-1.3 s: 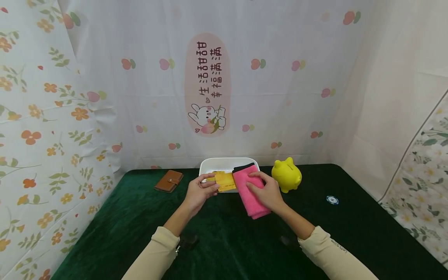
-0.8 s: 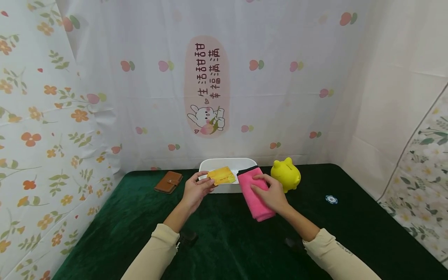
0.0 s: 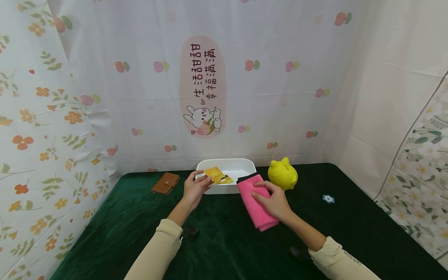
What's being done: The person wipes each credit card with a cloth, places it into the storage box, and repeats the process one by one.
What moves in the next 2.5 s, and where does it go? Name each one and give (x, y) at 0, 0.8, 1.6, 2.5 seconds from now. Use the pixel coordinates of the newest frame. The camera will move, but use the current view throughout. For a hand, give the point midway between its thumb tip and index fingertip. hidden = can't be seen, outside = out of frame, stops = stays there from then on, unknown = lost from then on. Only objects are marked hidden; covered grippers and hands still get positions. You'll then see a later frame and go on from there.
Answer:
folded pink cloth: (258, 202) (264, 205) (279, 219) (300, 237)
left hand: (209, 174) (209, 181) (214, 193) (218, 191)
right hand: (256, 190) (262, 192) (276, 202) (296, 222)

